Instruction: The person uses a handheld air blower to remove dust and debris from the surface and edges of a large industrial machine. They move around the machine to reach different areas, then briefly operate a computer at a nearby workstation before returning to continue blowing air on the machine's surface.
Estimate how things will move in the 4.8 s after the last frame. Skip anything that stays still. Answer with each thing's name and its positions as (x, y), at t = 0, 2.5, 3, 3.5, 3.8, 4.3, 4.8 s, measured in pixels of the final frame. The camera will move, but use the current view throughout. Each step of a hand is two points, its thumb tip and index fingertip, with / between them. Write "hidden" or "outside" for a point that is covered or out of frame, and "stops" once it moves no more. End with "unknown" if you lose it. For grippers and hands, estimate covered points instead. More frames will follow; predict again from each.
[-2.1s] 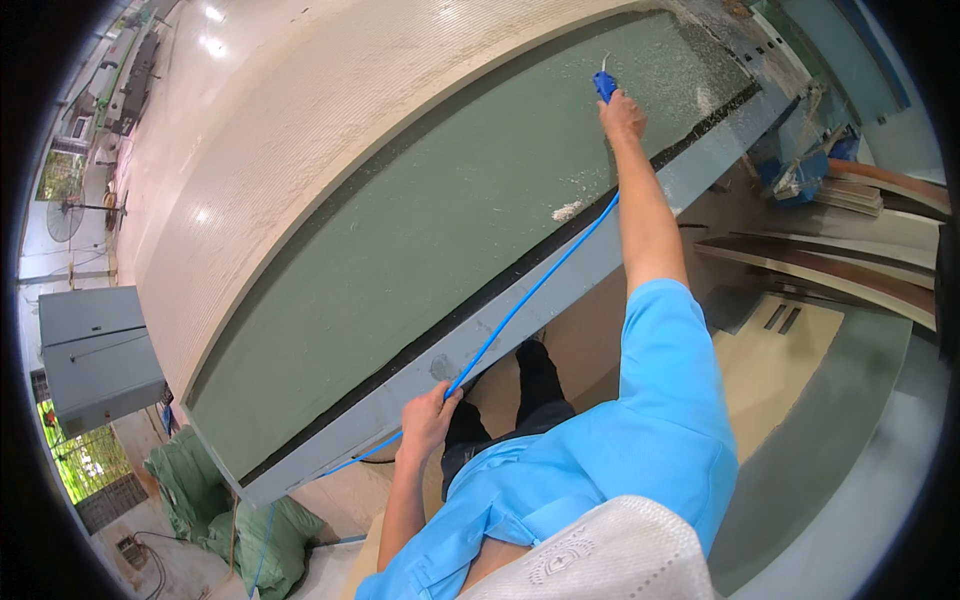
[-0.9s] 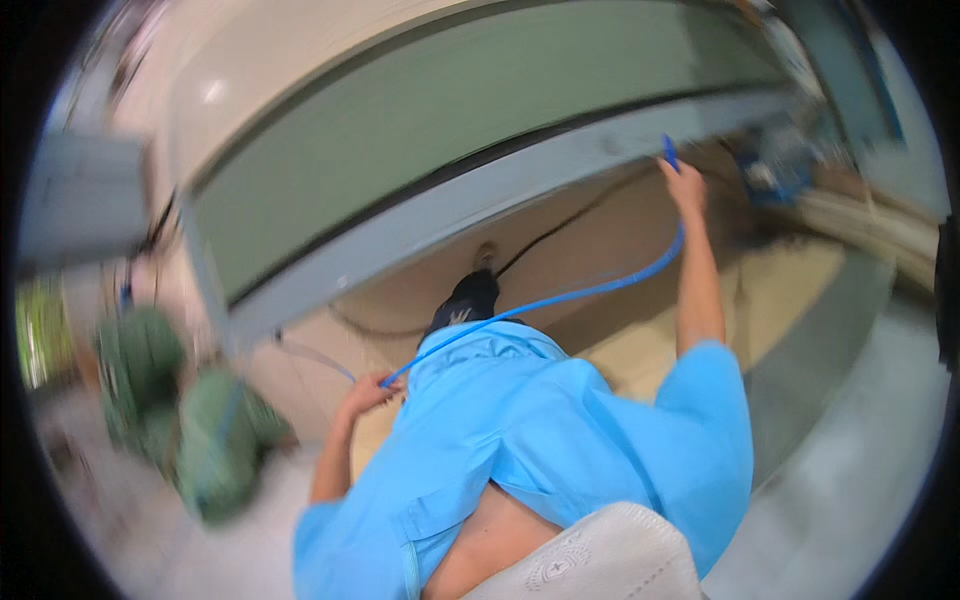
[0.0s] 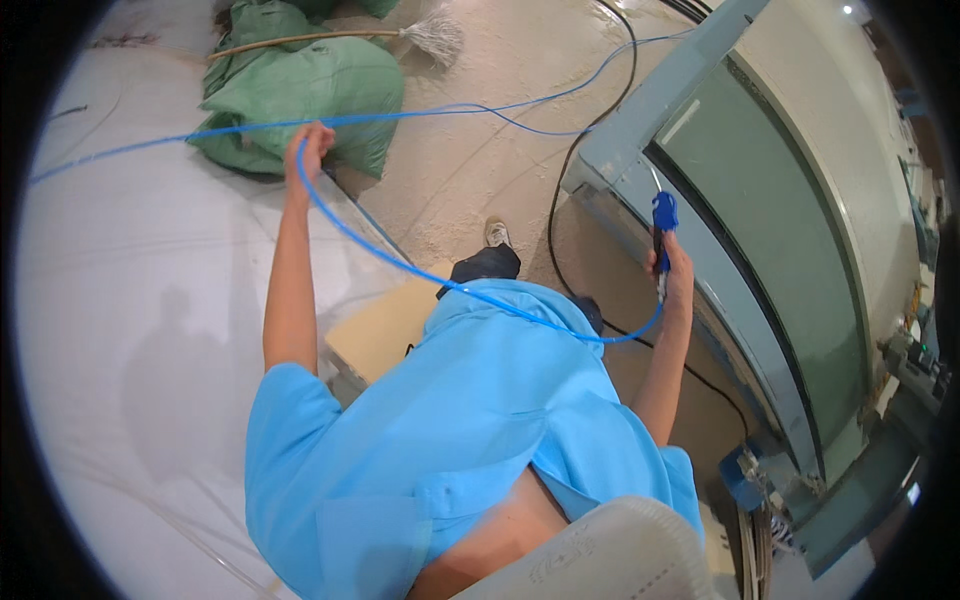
blue air blow gun with hose: (663, 217) outside outside outside outside outside outside

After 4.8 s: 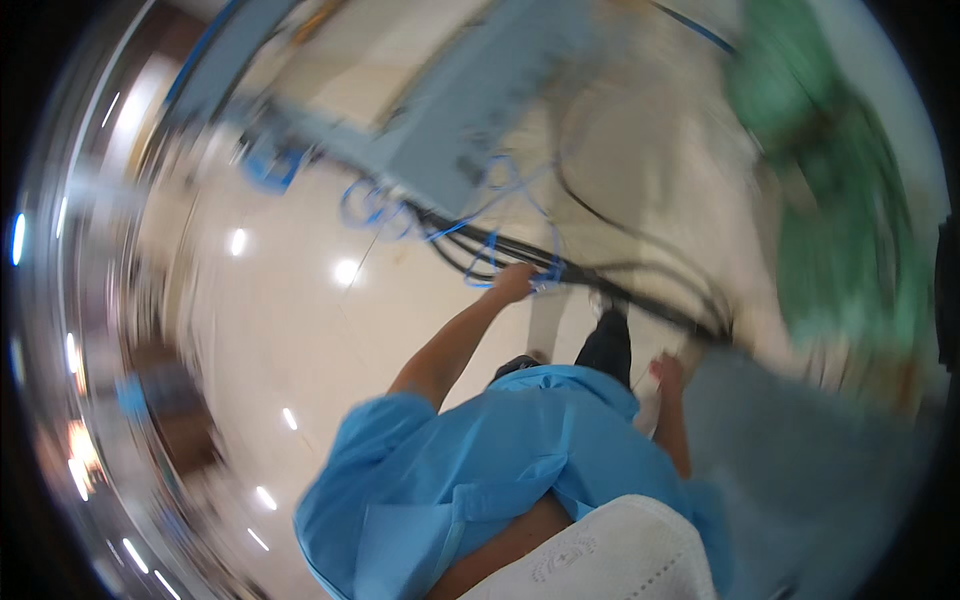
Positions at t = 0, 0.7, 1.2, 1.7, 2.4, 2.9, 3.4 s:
left hand: (523, 281)/(532, 273) (501, 290)/(500, 272) (481, 498)/(484, 488) (442, 510)/(443, 508) (436, 593)/(440, 591) unknown
right hand: (662, 351)/(654, 358) (566, 447)/(570, 444) (503, 568)/(499, 568) outside outside stops

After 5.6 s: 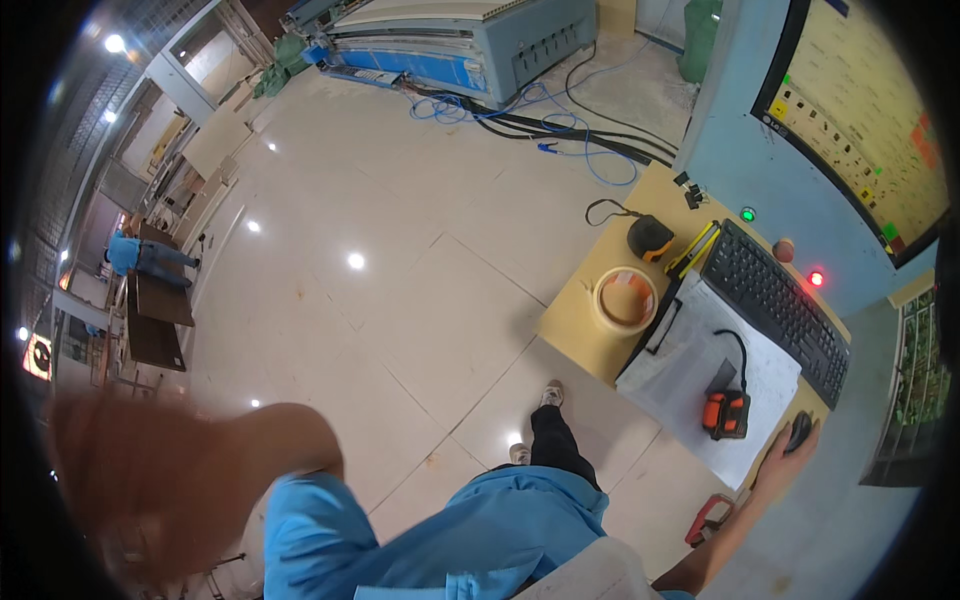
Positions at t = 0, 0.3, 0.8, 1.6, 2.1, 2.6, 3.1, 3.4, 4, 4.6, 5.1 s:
black computer mouse: (798, 430) (798, 447) (800, 454) (798, 460) (800, 455) (800, 452) (801, 446) (802, 442) (791, 454) (784, 435) (784, 445)
right hand: (792, 430)/(818, 422) (794, 442)/(819, 436) (793, 440)/(814, 438) (794, 444)/(811, 446) (796, 438)/(812, 439) (794, 435)/(811, 436) (797, 431)/(811, 429) (797, 424)/(811, 424) (787, 447)/(806, 436) (781, 436)/(801, 424) (782, 445)/(801, 435)

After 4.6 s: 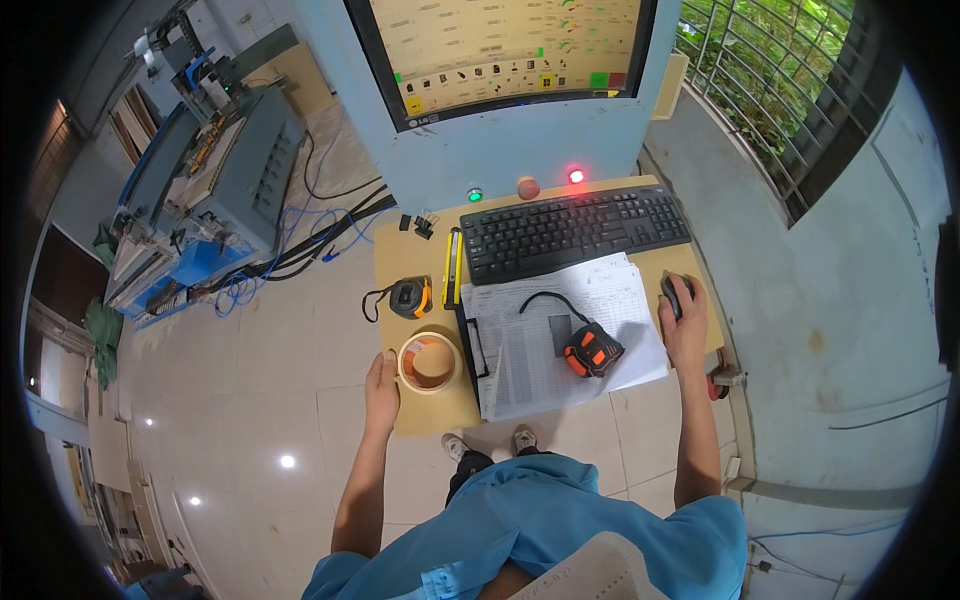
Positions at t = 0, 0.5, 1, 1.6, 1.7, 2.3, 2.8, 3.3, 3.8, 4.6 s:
black computer mouse: (672, 295) (680, 300) (689, 293) (703, 292) (712, 292) hidden hidden hidden hidden hidden
left hand: (388, 354)/(404, 358) (390, 356)/(406, 359) (405, 350)/(418, 353) (421, 355)/(426, 356) (430, 356)/(432, 357) (380, 287)/(388, 302) (285, 348)/(288, 349) (284, 192)/(290, 197) (301, 183)/(306, 186) (302, 190)/(307, 194)
right hand: (667, 302)/(675, 278) (676, 306)/(684, 282) (683, 295)/(693, 274) (695, 292)/(706, 270) (709, 288)/(724, 268) (487, 355)/(498, 356) (441, 233)/(445, 238) (381, 189)/(381, 195) (377, 146)/(378, 150) (367, 149)/(369, 151)

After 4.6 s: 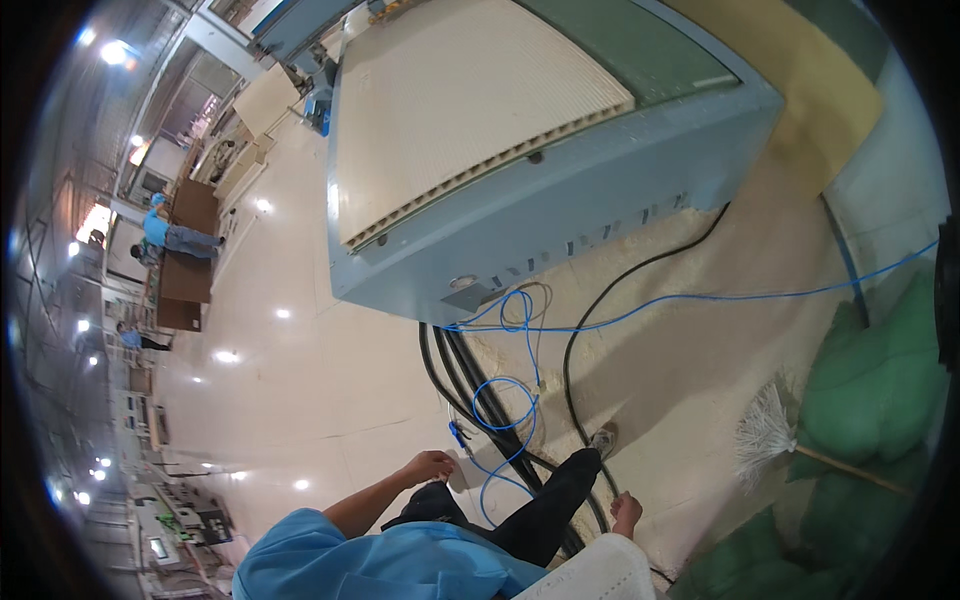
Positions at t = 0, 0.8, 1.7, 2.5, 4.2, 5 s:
left hand: (452, 462)/(455, 466) (328, 453)/(325, 455) (295, 506)/(297, 505) (269, 561)/(274, 560) (262, 553)/(264, 553) (260, 547)/(263, 547)
right hand: (624, 493)/(619, 498) (471, 598)/(474, 594) outside outside outside outside

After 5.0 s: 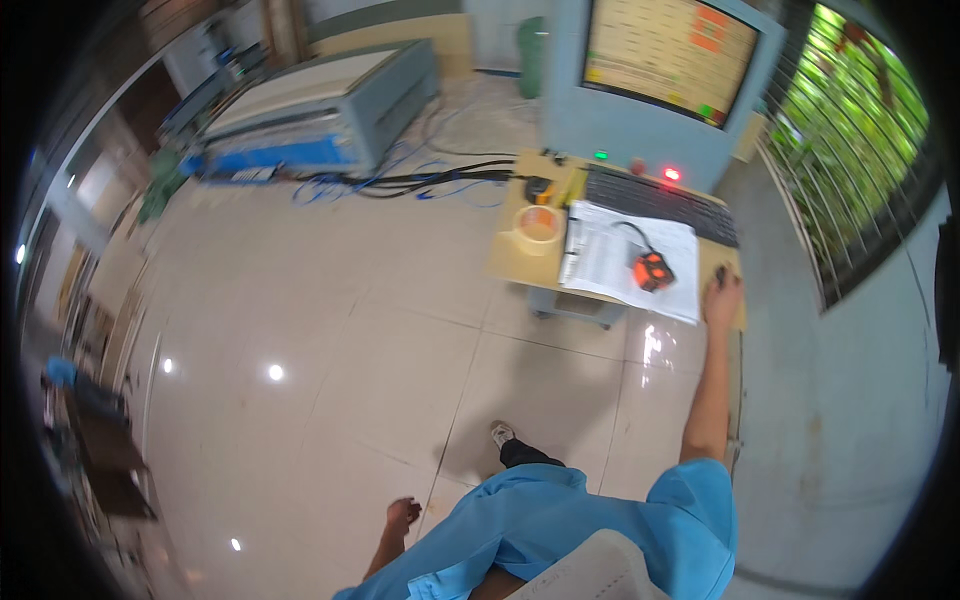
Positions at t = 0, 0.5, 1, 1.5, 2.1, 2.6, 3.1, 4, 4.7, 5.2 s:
left hand: (409, 497)/(413, 496) (413, 496)/(417, 494) (423, 524)/(427, 524) (423, 513)/(428, 512) (425, 514)/(430, 513) (437, 512)/(441, 511) (439, 514)/(442, 514) (437, 514)/(441, 514) (422, 512)/(427, 510) (422, 515)/(425, 514)
right hand: (717, 283)/(728, 267) (707, 279)/(716, 261) (706, 277)/(716, 259) (707, 271)/(720, 253) (710, 270)/(721, 255) (715, 262)/(724, 248) (715, 260)/(725, 247) (713, 263)/(722, 248) (713, 275)/(724, 260) (716, 276)/(727, 263)

